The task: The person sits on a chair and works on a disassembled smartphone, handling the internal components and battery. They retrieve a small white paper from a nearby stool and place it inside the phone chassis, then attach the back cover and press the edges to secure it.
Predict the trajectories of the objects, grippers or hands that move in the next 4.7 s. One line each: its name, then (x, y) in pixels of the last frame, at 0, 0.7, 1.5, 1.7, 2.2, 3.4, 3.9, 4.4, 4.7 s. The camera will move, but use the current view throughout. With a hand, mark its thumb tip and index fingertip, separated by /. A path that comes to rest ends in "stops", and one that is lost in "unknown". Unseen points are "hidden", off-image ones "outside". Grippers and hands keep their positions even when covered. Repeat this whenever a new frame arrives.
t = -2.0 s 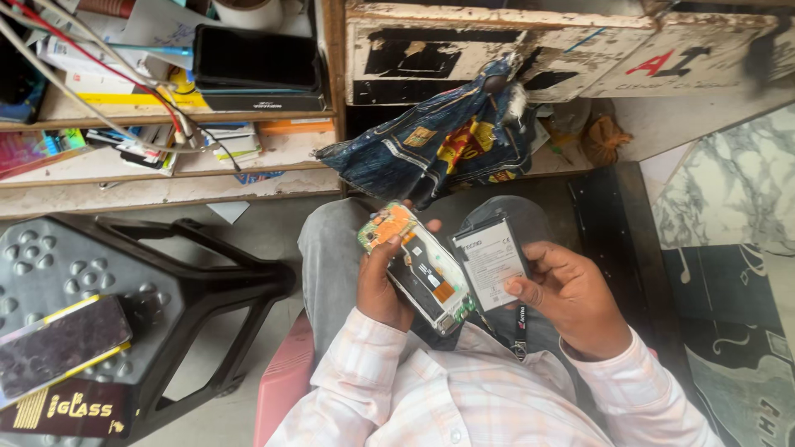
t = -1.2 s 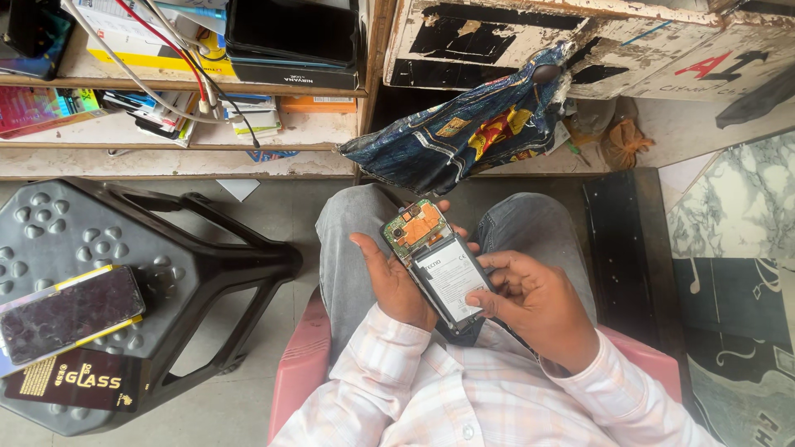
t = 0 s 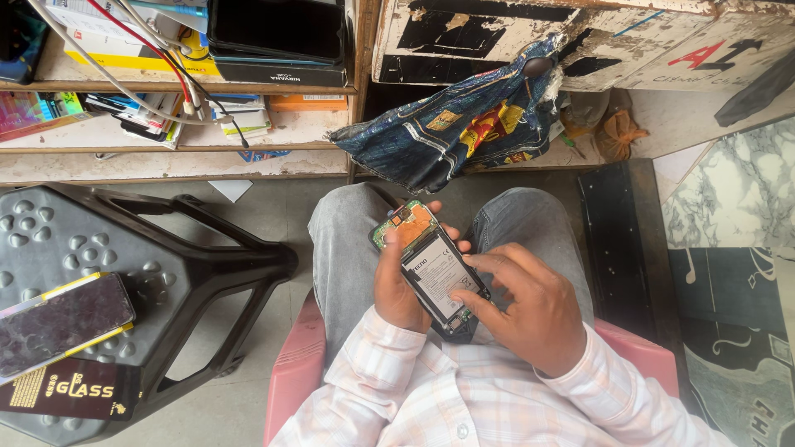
disassembled smartphone: (431, 267) (426, 267) (427, 267) (431, 270) (464, 245) (479, 254) (481, 256) (475, 257) (448, 263)
white-labelled phone battery: (440, 278) (437, 279) (437, 279) (440, 283) (467, 260) (480, 267) (480, 272) (476, 273) (450, 279)
left hand: (383, 230)/(433, 205) (371, 231)/(433, 210) (378, 231)/(436, 213) (388, 227)/(444, 214) (451, 246)/(464, 236) (475, 274)/(479, 232) (476, 273)/(483, 237) (474, 271)/(478, 238) (426, 235)/(465, 239)
right hand: (456, 298)/(470, 259) (479, 276)/(469, 277) (475, 283)/(470, 281) (468, 289)/(461, 283) (490, 269)/(480, 263) (503, 247)/(501, 255) (510, 251)/(505, 244) (506, 251)/(498, 241) (478, 256)/(470, 243)

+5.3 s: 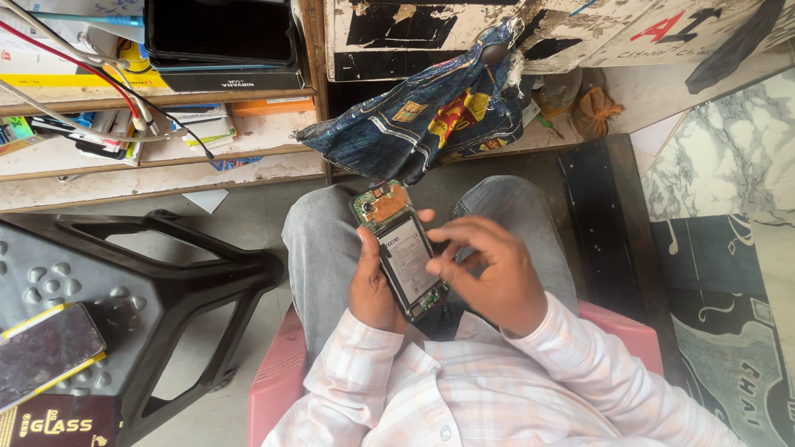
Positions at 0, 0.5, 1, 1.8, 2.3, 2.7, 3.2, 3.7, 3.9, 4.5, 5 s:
disassembled smartphone: (400, 250) (396, 232) (406, 248) (419, 254) (442, 258) (448, 258) (452, 258) (448, 261) (449, 262) (452, 263) (408, 247)
white-labelled phone battery: (407, 261) (411, 261) (415, 261) (426, 269) (448, 278) (453, 280) (457, 277) (454, 282) (455, 285) (457, 285) (418, 259)
left hand: (355, 235)/(413, 215) (399, 227)/(380, 205) (402, 227)/(419, 202) (414, 239)/(431, 197) (457, 265)/(464, 230) (460, 273)/(470, 247) (463, 275)/(473, 247) (459, 275)/(469, 246) (463, 274)/(472, 247) (463, 274)/(470, 245) (412, 237)/(426, 206)
right hand: (433, 268)/(432, 233) (414, 286)/(406, 240) (428, 268)/(431, 228) (455, 273)/(437, 265) (480, 254)/(466, 219) (482, 257)/(468, 234) (480, 252)/(468, 233) (478, 252)/(468, 234) (475, 254)/(465, 229) (472, 253)/(465, 239) (437, 268)/(451, 213)

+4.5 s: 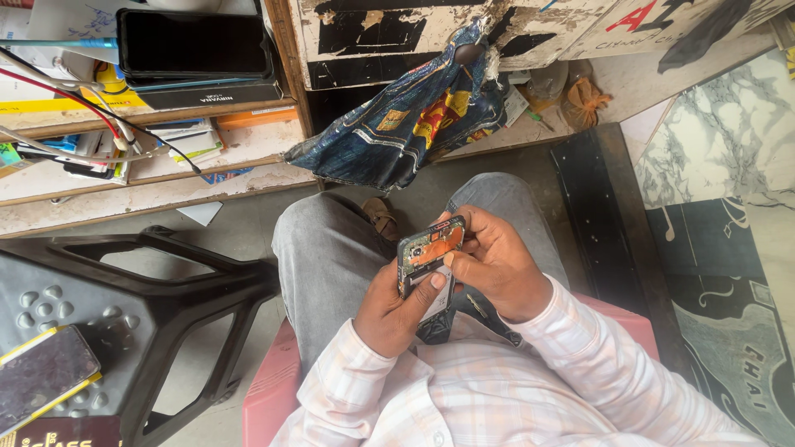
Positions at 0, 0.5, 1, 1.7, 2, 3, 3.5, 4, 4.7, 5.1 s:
disassembled smartphone: (431, 267) (385, 254) (375, 247) (377, 255) (376, 258) (367, 289) (371, 292) (366, 298) (366, 293) (368, 290)
white-labelled phone battery: (436, 289) (396, 265) (387, 259) (392, 261) (390, 265) (382, 295) (383, 298) hidden hidden hidden
left hand: (441, 278)/(449, 248) (388, 243)/(402, 211) (367, 236)/(385, 204) (346, 226)/(345, 191) (340, 226)/(341, 196) (273, 293)/(321, 211) (305, 262)/(324, 215) (310, 233)/(317, 223) (355, 234)/(328, 221) (360, 232)/(330, 217)
right hand: (450, 256)/(443, 243) (415, 273)/(428, 217) (393, 317)/(403, 237) (413, 305)/(410, 239) (408, 313)/(403, 242) (409, 348)/(392, 277) (407, 346)/(390, 277) (392, 350)/(377, 292) (384, 301)/(384, 297) (386, 301)/(385, 298)

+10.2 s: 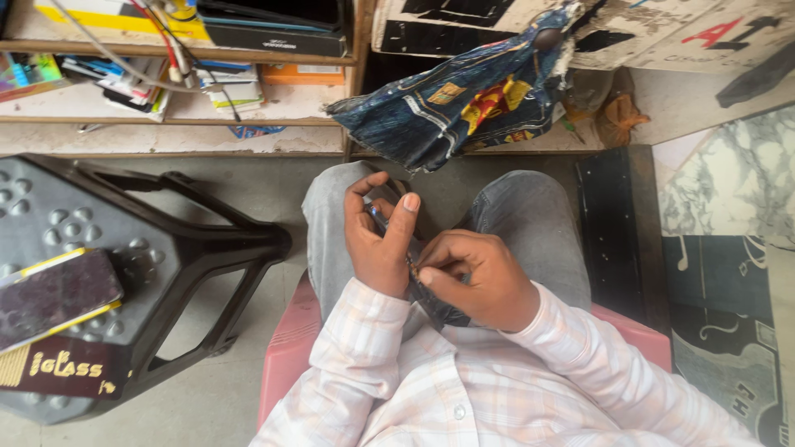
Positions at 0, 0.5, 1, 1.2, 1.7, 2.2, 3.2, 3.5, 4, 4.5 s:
disassembled smartphone: (410, 257) (409, 223) (436, 218) (439, 218) (423, 224) (412, 232) (408, 230) (412, 234) (413, 229) (433, 228)
left hand: (413, 198)/(386, 176) (377, 181)/(366, 165) (418, 209)/(374, 149) (422, 207)/(383, 143) (394, 195)/(359, 146) (369, 197)/(356, 156) (370, 196)/(353, 163) (373, 194)/(351, 164) (368, 198)/(343, 146) (422, 207)/(390, 159)
right hand: (425, 279)/(428, 274) (438, 268)/(422, 243) (487, 212)/(439, 219) (492, 225)/(445, 220) (449, 295)/(445, 227) (438, 272)/(432, 226) (443, 266)/(438, 233) (440, 272)/(436, 235) (453, 266)/(446, 223) (493, 246)/(464, 231)

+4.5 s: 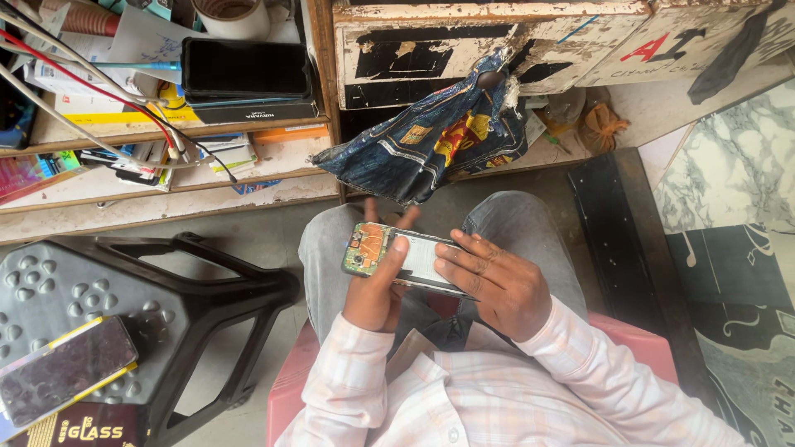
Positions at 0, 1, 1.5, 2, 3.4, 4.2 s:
disassembled smartphone: (412, 261) (420, 269) (423, 276) (409, 272) (418, 276) (406, 251)
white-labelled phone battery: (427, 263) (439, 276) (440, 287) (426, 283) (433, 290) (419, 261)
left hand: (399, 242)/(370, 201) (422, 263)/(416, 202) (427, 273)/(430, 214) (408, 252)/(409, 203) (420, 256)/(426, 213) (407, 228)/(412, 199)
right hand: (470, 271)/(440, 261) (475, 279)/(457, 279) (476, 281)/(453, 286) (457, 279)/(436, 284) (664, 396)/(633, 371) unknown

